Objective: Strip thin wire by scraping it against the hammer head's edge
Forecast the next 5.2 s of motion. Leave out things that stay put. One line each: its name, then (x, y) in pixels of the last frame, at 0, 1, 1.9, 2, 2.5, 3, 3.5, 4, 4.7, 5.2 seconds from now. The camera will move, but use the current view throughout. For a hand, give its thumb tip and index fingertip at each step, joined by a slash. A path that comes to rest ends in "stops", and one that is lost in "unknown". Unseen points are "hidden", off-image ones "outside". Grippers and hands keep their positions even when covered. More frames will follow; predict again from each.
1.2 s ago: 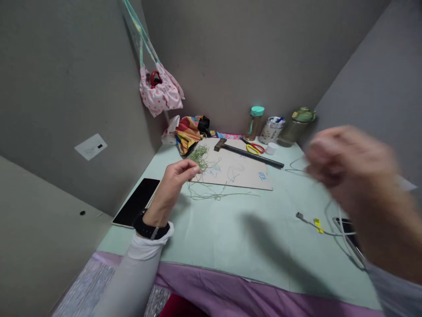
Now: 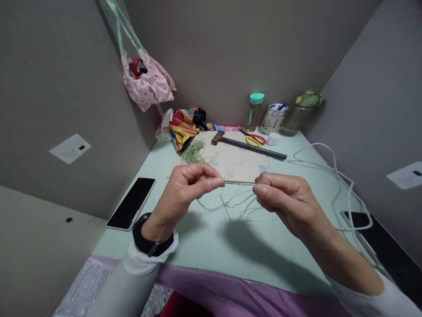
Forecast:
long thin green wire strand: (239, 182) (252, 172) (250, 165) (249, 165) (240, 160) (240, 161) (239, 163) (232, 170) (225, 172) (236, 186)
left hand: (225, 180)/(221, 186) (258, 169)/(248, 169) (246, 156)/(236, 156) (244, 156)/(235, 155) (250, 153)/(234, 154) (251, 155)/(231, 158) (243, 155)/(231, 155) (239, 165)/(234, 165) (217, 167)/(212, 166) (183, 159)/(179, 159)
right hand: (254, 184)/(268, 208) (250, 171)/(254, 182) (253, 162)/(254, 172) (250, 163)/(252, 173) (246, 167)/(245, 173) (241, 165)/(239, 169) (240, 164)/(244, 170) (232, 167)/(234, 172) (242, 183)/(246, 187) unknown

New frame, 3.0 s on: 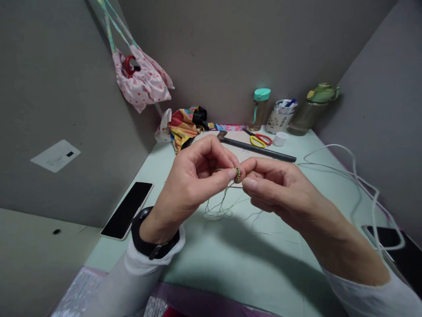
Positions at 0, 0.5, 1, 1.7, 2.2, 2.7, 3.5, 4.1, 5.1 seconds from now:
long thin green wire strand: (238, 175) (237, 176) (229, 183) (222, 183) (236, 195) (238, 191) (234, 196) (279, 164) (281, 178)
left hand: (251, 170)/(226, 172) (242, 168)/(227, 167) (237, 179)/(231, 178) (213, 177)/(208, 175) (177, 165)/(173, 164) (198, 166)/(192, 164) (235, 186)/(228, 183) (171, 144)/(164, 143) (283, 125)/(284, 117)
right hand: (239, 180)/(237, 183) (239, 178)/(244, 184) (228, 181)/(232, 185) (242, 196)/(247, 200) unknown

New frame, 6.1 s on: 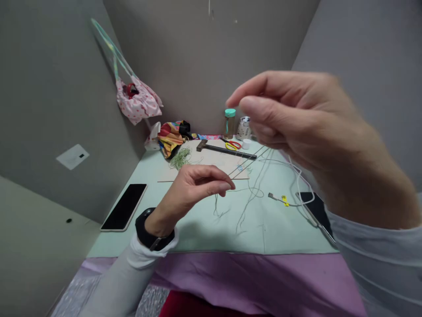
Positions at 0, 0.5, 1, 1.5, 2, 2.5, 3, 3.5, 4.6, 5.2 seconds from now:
long thin green wire strand: (247, 167) (214, 155) (183, 197) (228, 180) (225, 185) (207, 177) (205, 172) (213, 176) (220, 152) (222, 148)
left hand: (231, 184)/(233, 187) (157, 179)/(160, 184) (142, 168)/(143, 173) (223, 158)/(224, 162) (226, 180)/(227, 189) (205, 174)/(207, 180) (204, 165)/(202, 173) (209, 166)/(210, 176) (198, 159)/(193, 172) (195, 150)/(204, 168)
right hand: (237, 103)/(230, 108) (274, 73)/(270, 79) unknown

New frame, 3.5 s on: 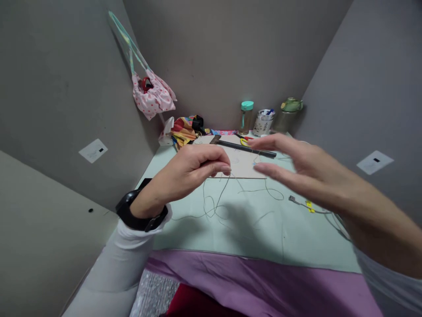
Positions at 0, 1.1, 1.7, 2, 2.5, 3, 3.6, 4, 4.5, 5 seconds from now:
long thin green wire strand: (231, 175) (239, 148) (241, 143) (242, 145) (239, 163) (220, 187) (222, 196) stops
left hand: (227, 164)/(227, 175) (214, 156)/(208, 170) (210, 145)/(221, 167) (210, 149)/(216, 168) (213, 173)/(210, 189) (221, 184)/(217, 197) (220, 196)/(221, 205) (213, 191)/(219, 200) (203, 193)/(212, 195) (204, 192)/(212, 201)
right hand: (254, 165)/(248, 155) (269, 139)/(274, 145) (274, 136)/(275, 142) (274, 136)/(274, 142) (270, 147)/(272, 150) (212, 193)/(215, 195) (224, 196)/(225, 202) (224, 196)/(227, 206) (226, 196)/(230, 209) (228, 195)/(232, 206)

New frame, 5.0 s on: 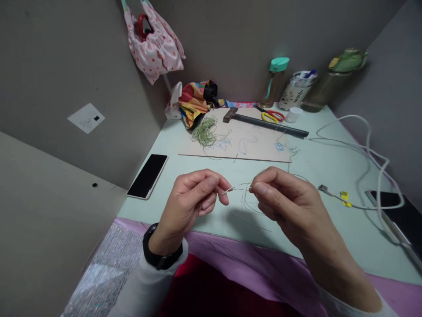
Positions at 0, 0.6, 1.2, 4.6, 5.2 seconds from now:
left hand: (220, 176)/(229, 188) (219, 181)/(229, 191) (232, 213)/(228, 188) unknown

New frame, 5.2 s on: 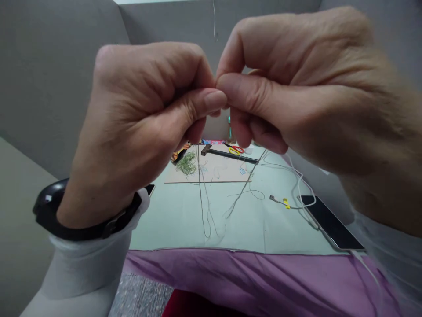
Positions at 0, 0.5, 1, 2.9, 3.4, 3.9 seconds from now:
long thin green wire strand: (216, 88) (226, 97) (209, 99) hidden hidden hidden
multicoloured patterned cloth: hidden hidden hidden (184, 135) (184, 133) (179, 144)
left hand: (193, 108)/(216, 109) (193, 113)/(216, 101) (202, 113)/(208, 109) unknown

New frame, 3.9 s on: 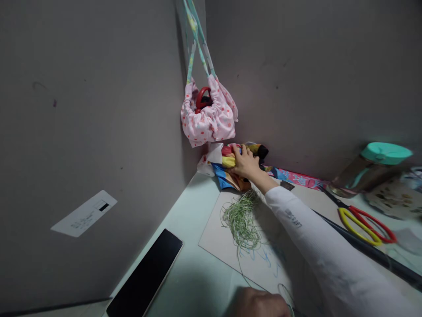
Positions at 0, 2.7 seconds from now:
multicoloured patterned cloth: (236, 165) (252, 170)
tangled bundle of green wire: (241, 220) (246, 209)
right hand: (227, 169)/(231, 149) (256, 206)/(250, 190)

